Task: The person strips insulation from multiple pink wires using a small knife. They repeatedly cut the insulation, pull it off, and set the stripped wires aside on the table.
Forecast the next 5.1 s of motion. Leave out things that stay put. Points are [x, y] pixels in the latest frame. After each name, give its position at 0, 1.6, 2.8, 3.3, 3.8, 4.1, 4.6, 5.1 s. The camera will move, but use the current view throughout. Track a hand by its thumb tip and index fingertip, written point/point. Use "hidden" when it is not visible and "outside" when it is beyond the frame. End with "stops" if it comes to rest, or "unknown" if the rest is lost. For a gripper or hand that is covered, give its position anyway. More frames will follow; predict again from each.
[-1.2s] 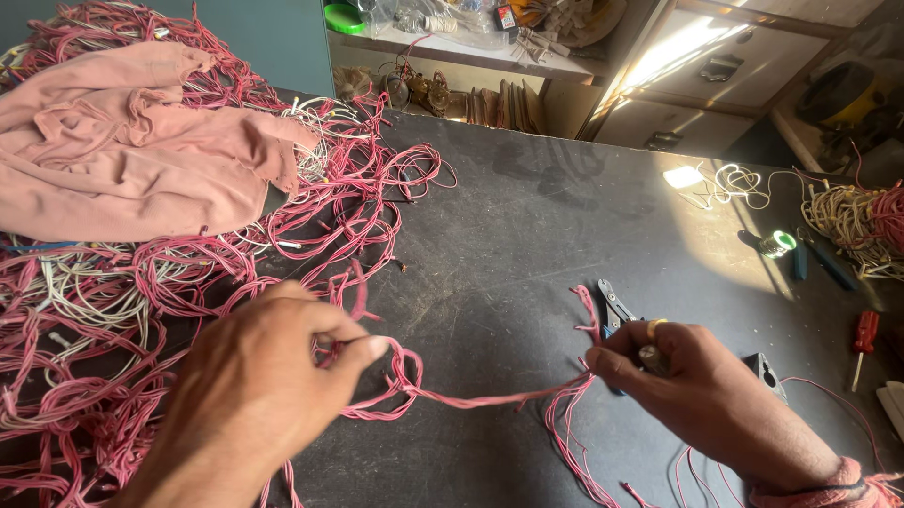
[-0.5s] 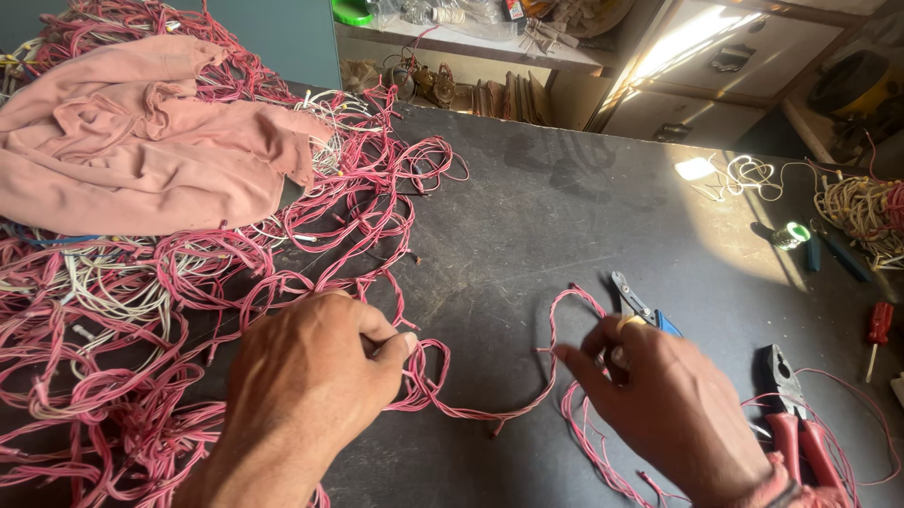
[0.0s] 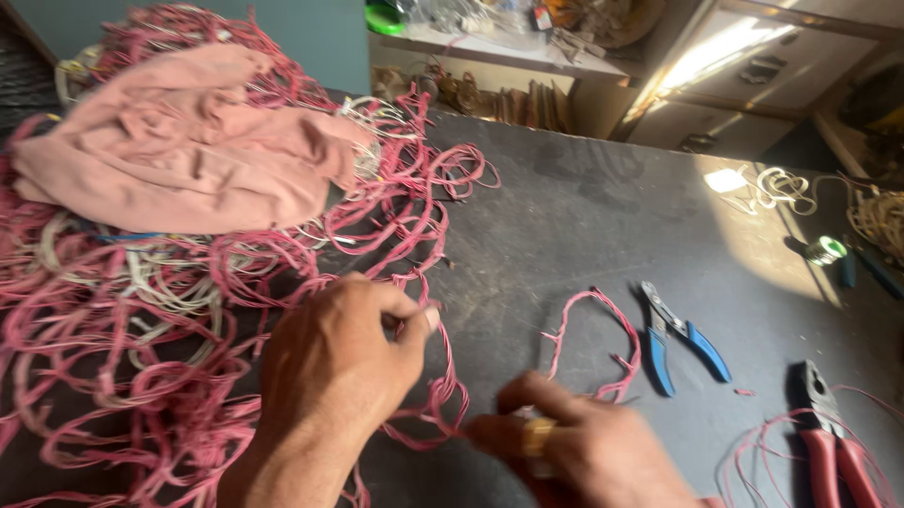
twisted pink string-light wire: [455, 423] [469, 339] [548, 428] [537, 420] [532, 417] [531, 420] [521, 420] [556, 419]
small dark-tipped knife tool: hidden hidden [679, 345] [748, 324] [758, 338] [811, 353] [604, 402] [825, 333]
left hand: [431, 315]/[404, 319] [239, 203]/[203, 173] [442, 443]/[415, 436] [425, 430]/[397, 431] [421, 429]/[394, 426] [419, 432]/[392, 431] [461, 444]/[433, 422] [450, 425]/[423, 408]
right hand: [511, 455]/[521, 455] [621, 372]/[601, 360] [636, 341]/[645, 318] [682, 314]/[689, 301] [678, 336]/[680, 319] [844, 277]/[767, 291] [738, 352]/[694, 377] [730, 329]/[722, 316]

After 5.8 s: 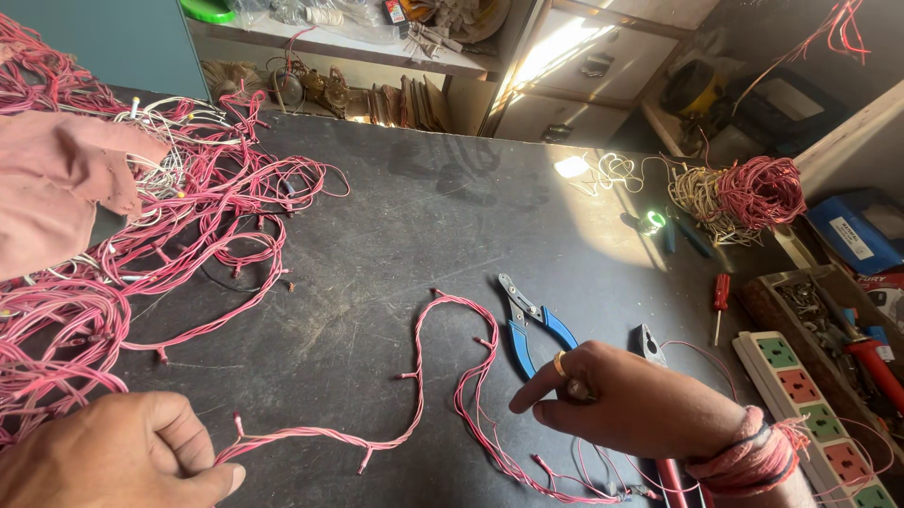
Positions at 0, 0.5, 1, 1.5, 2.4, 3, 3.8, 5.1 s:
small dark-tipped knife tool: [576, 388] [560, 379] [543, 371] [559, 379] [588, 394] [583, 386] hidden hidden
left hand: [230, 488]/[185, 481] [228, 496]/[184, 497] [229, 492]/[185, 493] [236, 487]/[194, 488] [228, 492]/[184, 493] [228, 487]/[184, 485] [233, 487]/[191, 481] [314, 474]/[299, 438]
right hand: [536, 419]/[509, 409] [499, 337]/[473, 303] [503, 376]/[469, 354] [488, 419]/[447, 393] [547, 420]/[530, 424] [539, 407]/[513, 405] [510, 382]/[482, 354] [433, 497]/[443, 499]

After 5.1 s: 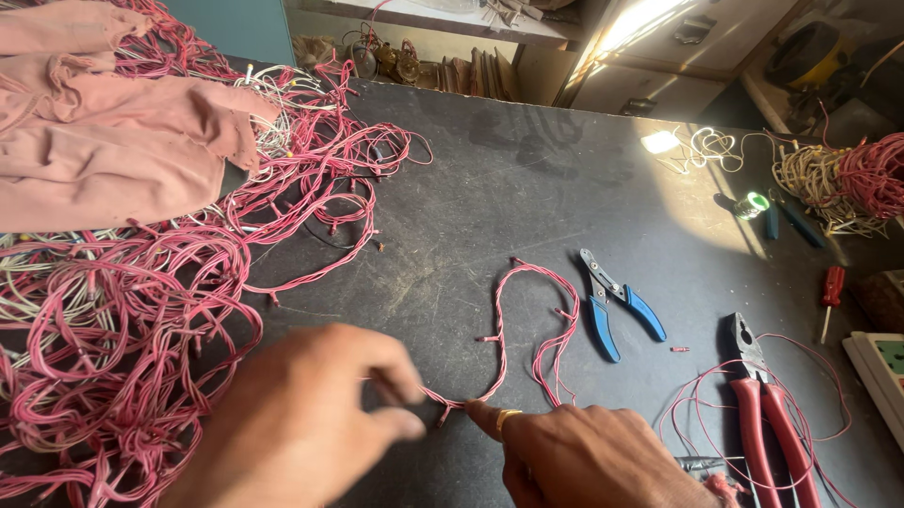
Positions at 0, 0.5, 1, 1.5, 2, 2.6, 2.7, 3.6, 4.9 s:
twisted pink string-light wire: [452, 404] [475, 402] [471, 395] [467, 394] [458, 399] [458, 399] [461, 398] [461, 393] [411, 374]
small dark-tipped knife tool: hidden hidden hidden [531, 363] [505, 373] [504, 368] [506, 367] hidden hidden
left hand: [416, 421]/[402, 387] [436, 430]/[443, 405] [442, 372]/[433, 373] [437, 378]/[434, 377] [441, 374]/[426, 374] [443, 377]/[420, 381] [443, 375]/[417, 380] [439, 372]/[419, 370] [316, 475]/[301, 456]
right hand: [519, 460]/[527, 464] [526, 451]/[542, 464] [625, 345]/[580, 298] [652, 317]/[598, 333] [611, 341]/[572, 355] [602, 334]/[569, 348] [604, 333]/[571, 347] [534, 325]/[529, 332] [491, 367]/[492, 358]

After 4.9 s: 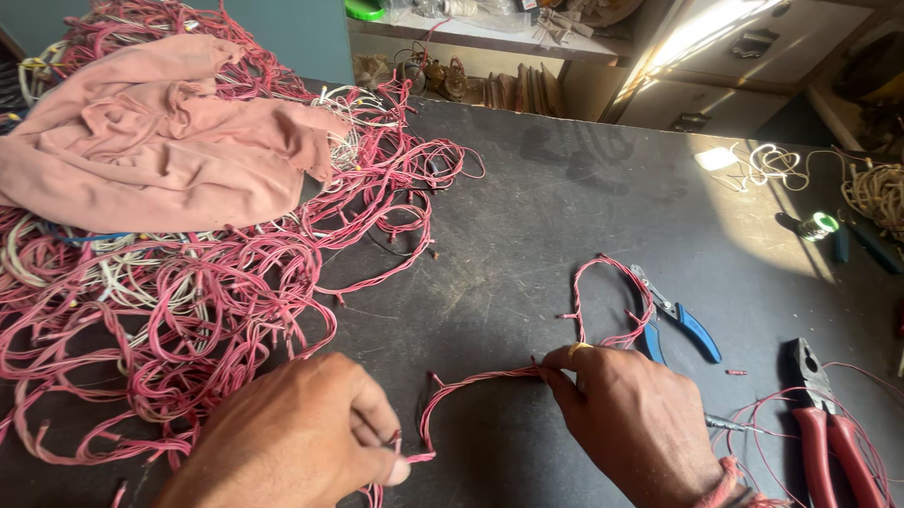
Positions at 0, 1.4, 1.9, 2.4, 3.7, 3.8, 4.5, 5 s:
twisted pink string-light wire: [473, 378] [491, 371] [511, 351] [689, 273] [539, 384] [550, 381] [612, 305] [637, 309]
small dark-tipped knife tool: hidden hidden [659, 366] hidden [706, 385] [708, 383] [802, 337] [878, 348]
left hand: [390, 465]/[376, 447] [473, 394]/[460, 393] [477, 382]/[464, 387] [663, 281]/[654, 281] [432, 283]/[379, 230] [422, 308]/[384, 268] [189, 202]/[168, 151] [485, 268]/[481, 223]
right hand: [548, 376]/[548, 367] [521, 412]/[490, 396] [592, 379]/[590, 346] [777, 154]/[775, 144] [638, 352]/[630, 358] [640, 350]/[632, 359] [729, 291]/[701, 319] [801, 306]/[760, 329]

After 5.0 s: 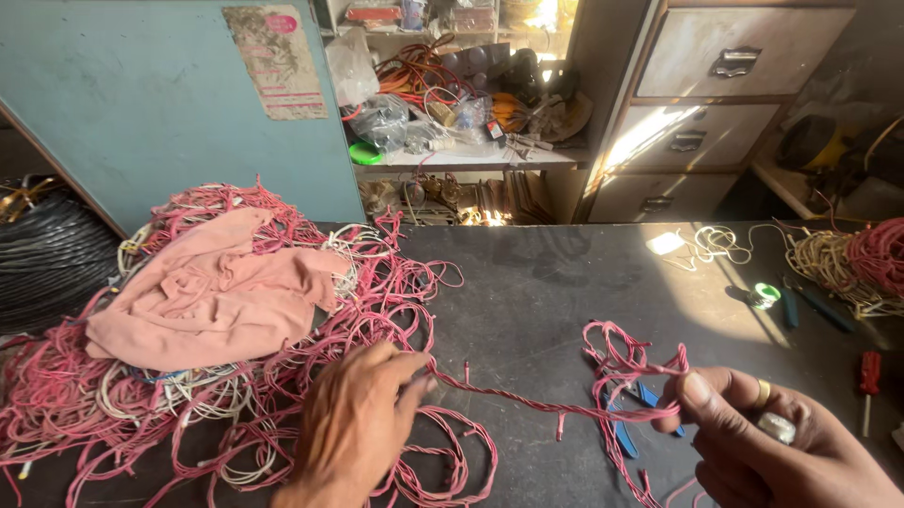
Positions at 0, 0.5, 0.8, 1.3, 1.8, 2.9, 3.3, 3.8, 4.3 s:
twisted pink string-light wire: [558, 408] [566, 203] [618, 458] outside outside [530, 502] stops
small dark-tipped knife tool: [775, 429] [805, 429] [787, 416] [748, 469] [652, 504] outside outside [588, 472] [554, 469]
left hand: [426, 383]/[421, 345] [170, 254]/[165, 217] [269, 408]/[252, 334] [329, 463]/[315, 461] [412, 490]/[379, 434] [512, 499]/[505, 496] [509, 499]/[504, 490] [502, 498]/[500, 498] [509, 505]/[503, 503]
right hand: [703, 393]/[680, 415] [744, 381]/[689, 398] [705, 373]/[698, 387] [694, 371]/[681, 393] [572, 442]/[573, 468] outside outside/[536, 502] [693, 428]/[649, 445] [620, 424]/[585, 433]

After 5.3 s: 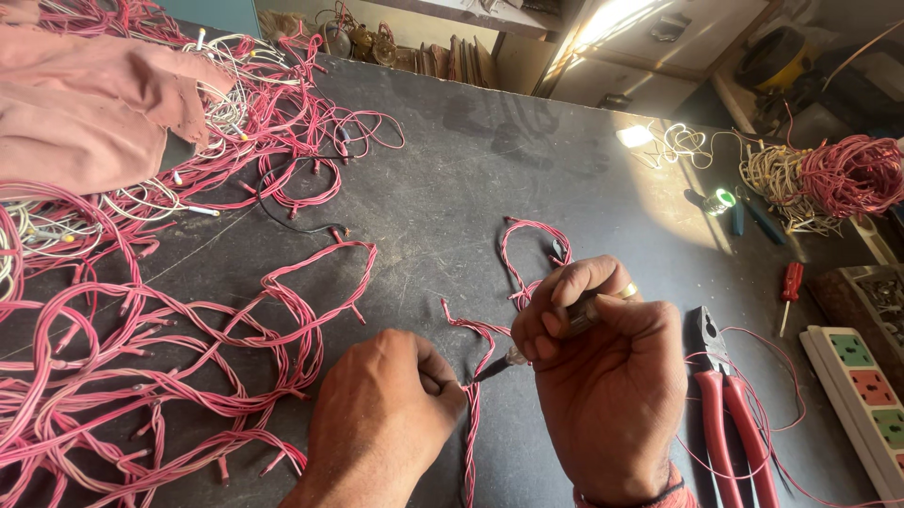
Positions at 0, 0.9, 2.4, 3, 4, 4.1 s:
twisted pink string-light wire: [473, 391] [474, 390] [466, 374] [474, 414] [452, 403] [450, 404]
small dark-tipped knife tool: [528, 350] [528, 350] [557, 422] hidden [515, 386] [514, 386]
left hand: [455, 386]/[439, 385] [453, 394]/[438, 388] [439, 371]/[433, 370] [441, 396]/[417, 391] [437, 378]/[427, 382] [437, 379]/[423, 372]
right hand: [616, 296]/[574, 308] [613, 296]/[571, 303] [516, 456]/[509, 441] [469, 425]/[498, 419] [462, 398]/[463, 375] [465, 399]/[464, 376]

